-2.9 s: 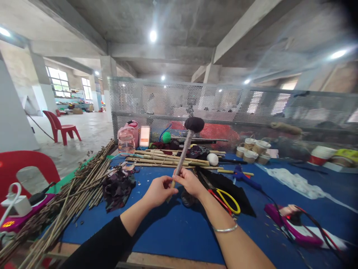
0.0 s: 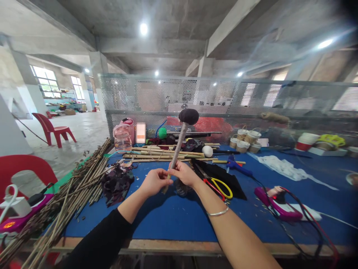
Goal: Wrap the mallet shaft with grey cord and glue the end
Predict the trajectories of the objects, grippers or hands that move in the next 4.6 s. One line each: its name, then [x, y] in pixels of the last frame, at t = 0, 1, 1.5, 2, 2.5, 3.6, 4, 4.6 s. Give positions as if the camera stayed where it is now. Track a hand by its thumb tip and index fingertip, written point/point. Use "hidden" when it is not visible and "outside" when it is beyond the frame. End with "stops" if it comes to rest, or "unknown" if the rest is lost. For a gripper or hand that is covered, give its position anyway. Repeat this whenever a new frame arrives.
black-headed mallet with bamboo shaft: [178, 148] [179, 150] [176, 151] [185, 148] [183, 146] [186, 148] [189, 149] [169, 139]
left hand: [175, 182]/[170, 179] [175, 180]/[174, 180] [164, 158]/[165, 160] [171, 179]/[172, 168] [172, 173]/[170, 174] [172, 168]/[170, 172] [171, 170]/[170, 172] [163, 161]/[163, 165]
right hand: [167, 171]/[170, 169] [169, 171]/[172, 170] [163, 171]/[165, 169] [169, 165]/[171, 167] [167, 166]/[170, 165] [170, 164]/[170, 163] [171, 162]/[172, 164] [167, 175]/[167, 173]

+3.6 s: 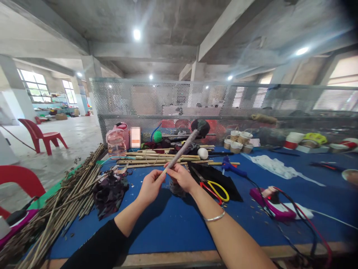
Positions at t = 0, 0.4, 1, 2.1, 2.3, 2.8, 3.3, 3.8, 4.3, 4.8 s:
black-headed mallet with bamboo shaft: [181, 152] [184, 153] [164, 144] [151, 136] [174, 144] [167, 144] [174, 145] [182, 143] [180, 146] [185, 147]
bundle of grey cord: [177, 189] [177, 188] [175, 191] [171, 175] [168, 184] [171, 191] [175, 189] [179, 188] stops
left hand: [167, 173]/[166, 177] [167, 176]/[166, 177] [158, 167]/[159, 171] [146, 160]/[145, 165] [159, 169]/[159, 172] [157, 167]/[155, 164] [164, 175]/[157, 160] [163, 168]/[164, 180] [165, 169]/[167, 178] [166, 171]/[167, 179]
right hand: [166, 169]/[166, 168] [166, 167]/[167, 169] [162, 181]/[163, 179] [179, 172]/[176, 154] [167, 181]/[162, 158] [159, 172]/[161, 171] [162, 173]/[160, 170] [168, 167]/[164, 166] stops

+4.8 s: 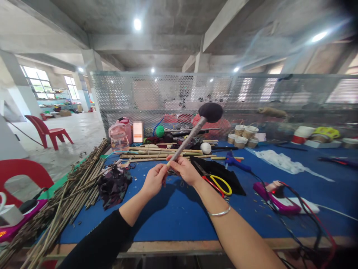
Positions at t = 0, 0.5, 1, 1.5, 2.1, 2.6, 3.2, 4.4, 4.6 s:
black-headed mallet with bamboo shaft: [187, 141] [189, 143] [188, 141] [186, 143] [184, 143] [182, 144] [178, 144] [182, 144] [182, 142]
bundle of grey cord: [182, 182] [180, 179] [177, 176] [179, 178] [178, 177] [176, 177] hidden hidden hidden

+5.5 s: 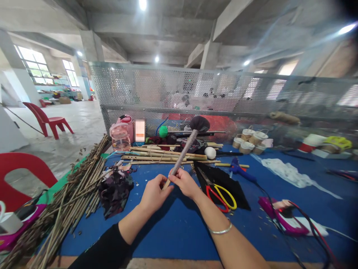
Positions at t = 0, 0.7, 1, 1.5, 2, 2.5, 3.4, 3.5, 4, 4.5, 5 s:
black-headed mallet with bamboo shaft: [184, 152] [186, 153] [186, 152] [187, 152] [191, 154] [191, 153] [192, 152] [191, 152] [191, 154] [189, 152] [192, 154]
left hand: [173, 185]/[170, 185] [172, 180]/[171, 188] [175, 183]/[169, 186] [174, 184]/[171, 183] [172, 182]/[169, 182] [172, 183]/[170, 182] [172, 178]/[175, 186] [173, 180]/[174, 184] [174, 181]/[171, 180] [175, 184]/[171, 181] [173, 182]/[167, 177]
right hand: [168, 176]/[170, 176] [171, 175]/[172, 172] [169, 176]/[172, 173] [169, 177]/[171, 174] [170, 176]/[171, 174] [172, 172]/[173, 172] [176, 172]/[174, 172] [175, 172]/[174, 172] [174, 172]/[175, 174] stops

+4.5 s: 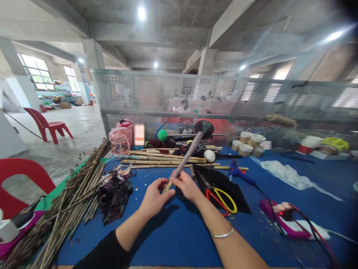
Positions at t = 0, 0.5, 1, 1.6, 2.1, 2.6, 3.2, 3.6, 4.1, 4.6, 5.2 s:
left hand: [174, 188]/[170, 185] [172, 186]/[166, 181] [170, 185]/[167, 182] [173, 187]/[169, 189] [173, 186]/[165, 191] [174, 189]/[169, 191] [173, 189]/[174, 193] [174, 189]/[175, 193] [172, 185]/[174, 190] [172, 186]/[173, 185] [172, 191]/[172, 189]

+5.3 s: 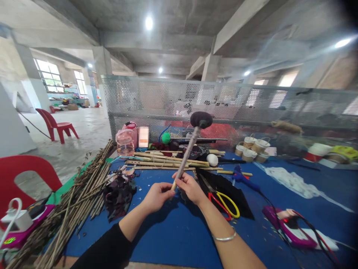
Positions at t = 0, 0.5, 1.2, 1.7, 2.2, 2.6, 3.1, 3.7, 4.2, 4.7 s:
black-headed mallet with bamboo shaft: [187, 152] [186, 151] [184, 153] [189, 155] [186, 154] [190, 154] [187, 154] [177, 155] [182, 154] hidden
bundle of grey cord: [184, 197] [183, 199] [183, 199] [183, 198] hidden hidden hidden hidden hidden [177, 184]
left hand: [178, 193]/[178, 193] [178, 194]/[179, 196] [177, 198]/[177, 191] [176, 196]/[176, 190] [177, 193]/[177, 190] [176, 191]/[176, 196] [175, 193]/[176, 195] [177, 198]/[175, 200] [175, 198]/[177, 196] unknown
right hand: [174, 180]/[174, 179] [172, 185]/[173, 181] [171, 185]/[173, 181] [172, 185]/[174, 183] [171, 186]/[173, 182] [172, 184]/[174, 180] [171, 185]/[173, 181] [171, 187]/[172, 184] [170, 189]/[172, 185] [170, 191]/[172, 179]

